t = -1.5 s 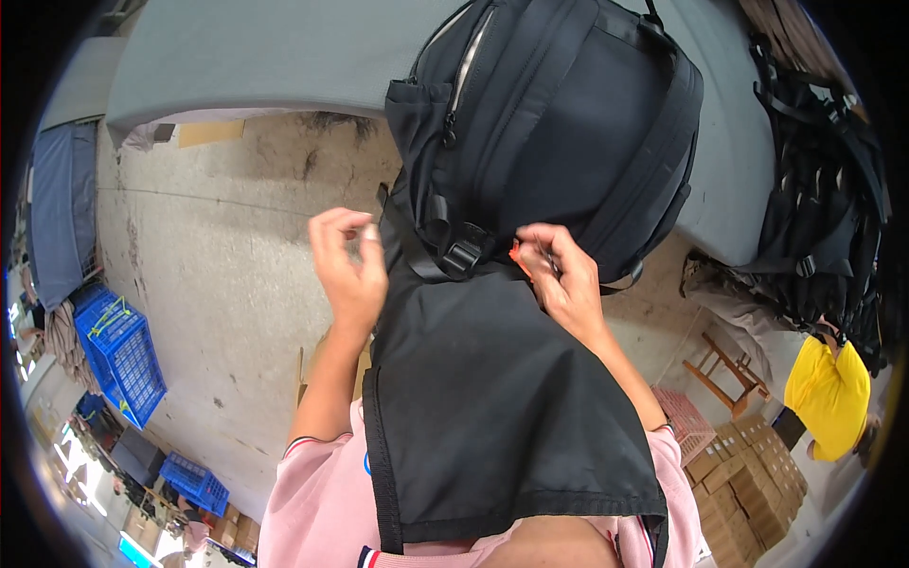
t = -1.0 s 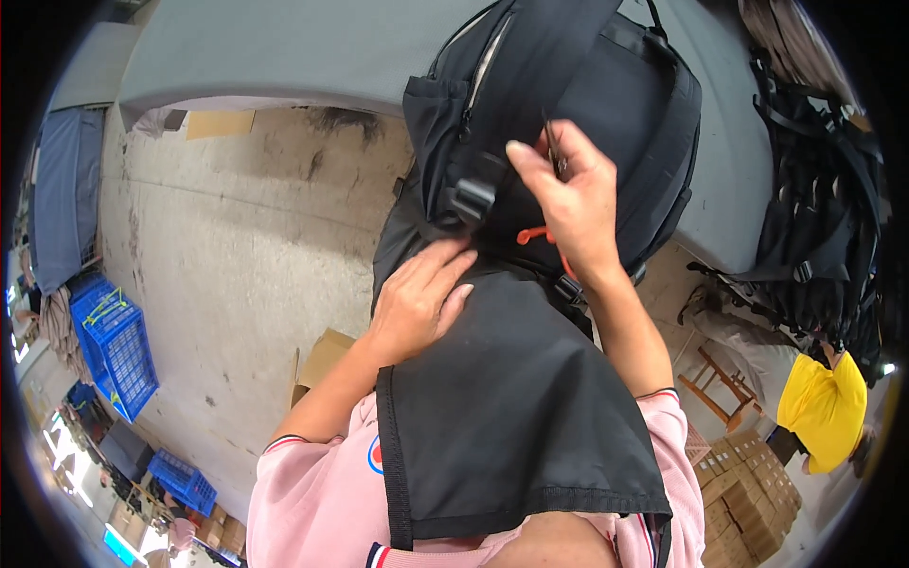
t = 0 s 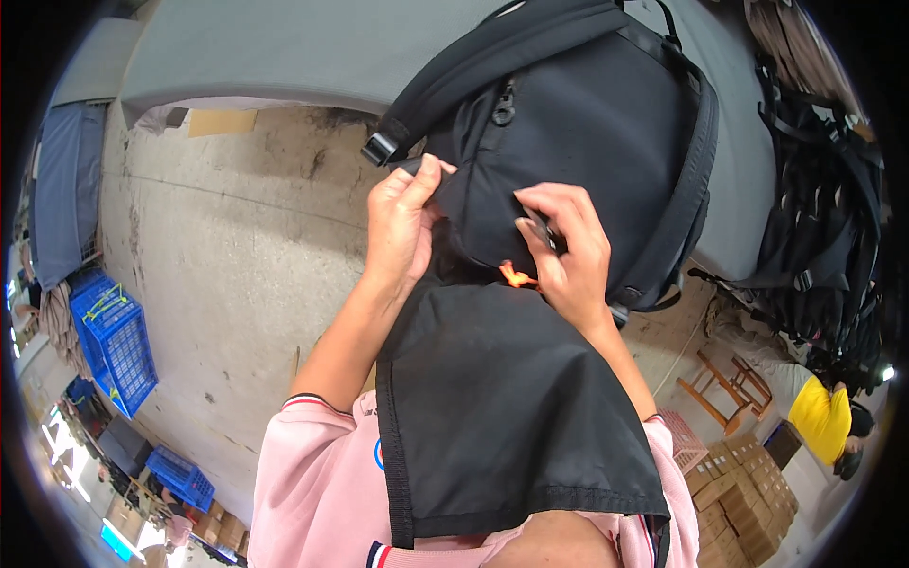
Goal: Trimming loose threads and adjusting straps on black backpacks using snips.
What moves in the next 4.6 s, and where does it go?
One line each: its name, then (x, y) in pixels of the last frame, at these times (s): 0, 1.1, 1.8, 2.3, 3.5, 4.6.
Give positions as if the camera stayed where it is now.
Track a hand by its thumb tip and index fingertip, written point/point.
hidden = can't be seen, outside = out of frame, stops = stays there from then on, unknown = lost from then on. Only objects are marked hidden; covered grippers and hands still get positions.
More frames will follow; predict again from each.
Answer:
black backpack: (575, 142) outside outside (459, 31) (461, 38) (457, 40)
thread snips with orange cord: (541, 227) (590, 141) (571, 110) (614, 161) (603, 131) (594, 141)
left hand: (430, 155)/(444, 168) (447, 81)/(398, 41) (537, 55)/(527, 55) (559, 97)/(549, 117) (561, 99)/(547, 120) (543, 115)/(530, 126)
right hand: (525, 219)/(528, 195) (561, 121)/(556, 80) (541, 104)/(572, 79) (602, 171)/(625, 129) (614, 144)/(610, 117) (603, 159)/(598, 131)

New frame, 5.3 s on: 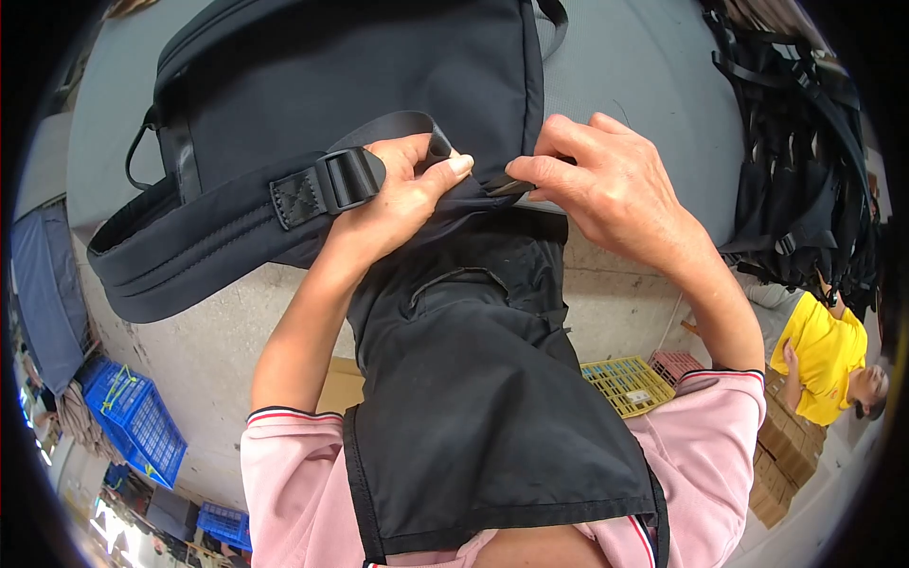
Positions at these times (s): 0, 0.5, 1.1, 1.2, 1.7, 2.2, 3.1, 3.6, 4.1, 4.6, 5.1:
black backpack: (352, 88) (348, 93) (349, 95) (348, 95) (350, 98) (350, 99) (349, 101) (350, 99) (312, 78) (326, 88) (330, 103)
thread snips with orange cord: (517, 185) (520, 194) (563, 167) (563, 175) (524, 204) (526, 199) (532, 208) (557, 185) (546, 206) (570, 192) (576, 105)
right hand: (541, 192)/(530, 171) (510, 200)/(493, 172) (522, 176)/(533, 155) (536, 179)/(548, 161) (537, 216)/(536, 193) (535, 210)/(545, 192) (539, 220)/(551, 200) (536, 206)/(547, 176) (452, 200)/(492, 143) (539, 171)/(510, 142) (528, 144)/(523, 135)

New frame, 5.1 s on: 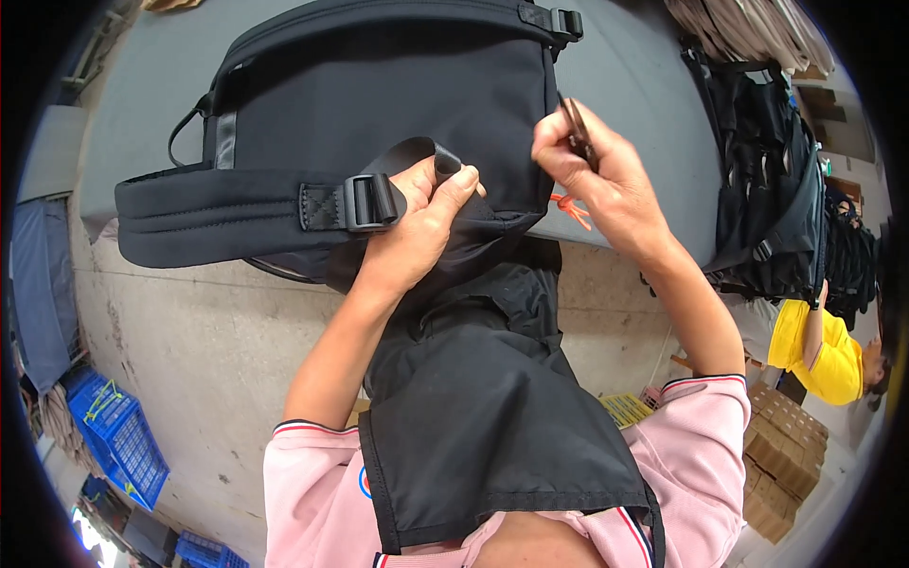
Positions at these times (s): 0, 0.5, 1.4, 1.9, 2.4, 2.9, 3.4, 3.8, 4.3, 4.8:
black backpack: (386, 121) (390, 123) (390, 128) (393, 128) (387, 131) (393, 182) (403, 160) (442, 144) (537, 161) (535, 191)
thread snips with orange cord: (578, 132) (530, 209) (531, 213) (500, 226) (521, 211) (537, 233) (580, 67) (548, 115) (610, 147) (606, 159)
left hand: (473, 174)/(476, 191) (472, 174)/(474, 197) (470, 181)/(472, 205) (475, 188)/(474, 209) (450, 215)/(446, 233) (416, 390)/(384, 368) (431, 84)/(439, 24) (488, 71)/(497, 57) (594, 90)/(586, 91) (599, 114)/(576, 121)
right hand: (544, 162)/(540, 155) (552, 213)/(538, 189) (552, 222)/(532, 197) (552, 225)/(520, 215) (532, 230)/(522, 202) (539, 222)/(531, 198) (569, 78)/(570, 42) (515, 118)/(533, 90) (592, 154)/(594, 127) (583, 165)/(578, 152)

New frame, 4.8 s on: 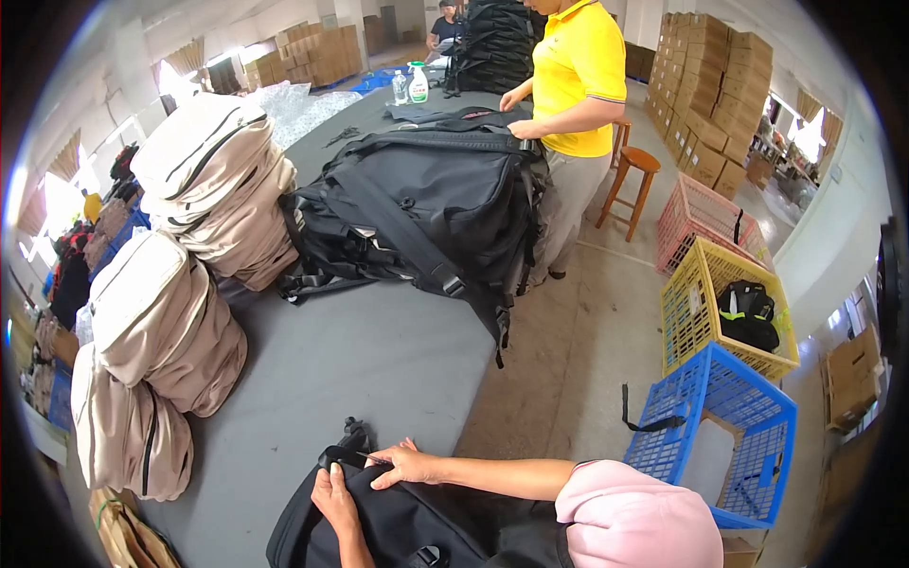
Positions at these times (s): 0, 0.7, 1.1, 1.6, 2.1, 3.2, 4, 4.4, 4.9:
black backpack: (386, 528) (372, 551) (373, 552) (373, 549) (374, 527) (381, 530) (366, 556) stops

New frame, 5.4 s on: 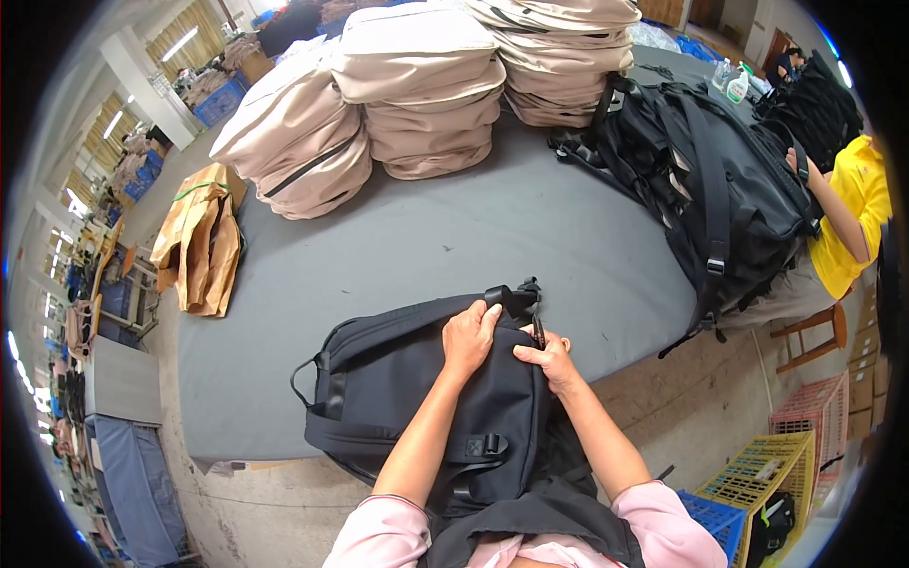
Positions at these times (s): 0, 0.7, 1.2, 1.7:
right hand: (514, 350)/(513, 338) (514, 348)/(513, 336) (510, 346)/(515, 334) (537, 336)/(539, 315)

